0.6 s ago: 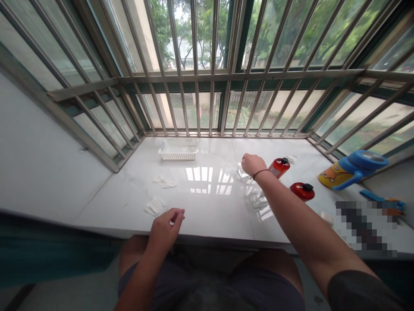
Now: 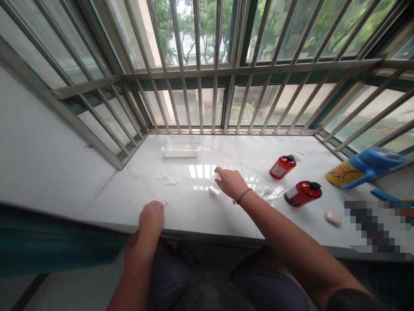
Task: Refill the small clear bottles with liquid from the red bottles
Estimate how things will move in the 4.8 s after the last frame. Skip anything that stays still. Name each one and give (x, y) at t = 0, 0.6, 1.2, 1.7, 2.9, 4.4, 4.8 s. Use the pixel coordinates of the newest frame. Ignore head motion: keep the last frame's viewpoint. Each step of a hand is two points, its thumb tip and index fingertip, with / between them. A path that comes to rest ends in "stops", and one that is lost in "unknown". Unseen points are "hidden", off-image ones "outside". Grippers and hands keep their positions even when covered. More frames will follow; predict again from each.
small clear bottle: (216, 184) (217, 184) (217, 184) (217, 184) (217, 184) (186, 195) (186, 194)
flat white tissue: (160, 200) (213, 208) hidden hidden (155, 208) (148, 210) (148, 210)
red bottle with black cap: (282, 167) (282, 167) (282, 167) (282, 167) (282, 167) (224, 187) (224, 185)
left hand: (162, 206)/(162, 209) (217, 222)/(220, 216) (202, 214)/(209, 205) (206, 210)/(211, 200) (154, 214)/(156, 212) (192, 196)/(184, 182) (192, 196)/(184, 183)
right hand: (217, 179)/(217, 174) (234, 218)/(230, 213) (210, 222)/(203, 207) (211, 213)/(205, 202) (195, 235)/(190, 224) (231, 190)/(228, 179) (261, 205)/(263, 192)

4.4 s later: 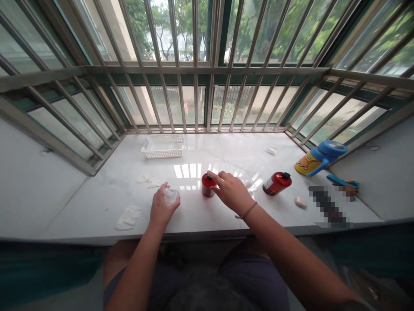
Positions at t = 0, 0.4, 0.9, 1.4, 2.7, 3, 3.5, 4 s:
red bottle with black cap: (208, 184) (209, 183) (209, 183) (209, 183) (206, 206) (206, 205) (207, 206) (207, 208)
red bottle with black cap: (277, 183) (277, 183) (277, 183) (271, 172) (255, 161) stops
crumpled white tissue: (249, 184) (244, 186) (232, 164) stops
left hand: (177, 197)/(167, 183) (177, 197)/(168, 184) (177, 196)/(167, 184) (177, 196)/(168, 186) (214, 210)/(203, 191) (216, 213)/(203, 191) (216, 214)/(204, 194) (213, 211)/(203, 194)
right hand: (215, 186)/(211, 176) (243, 198)/(244, 186) (243, 178)/(245, 168) (261, 182)/(263, 174) (204, 206)/(200, 196) (214, 201)/(211, 190) (216, 206)/(218, 192) (200, 210)/(206, 190)

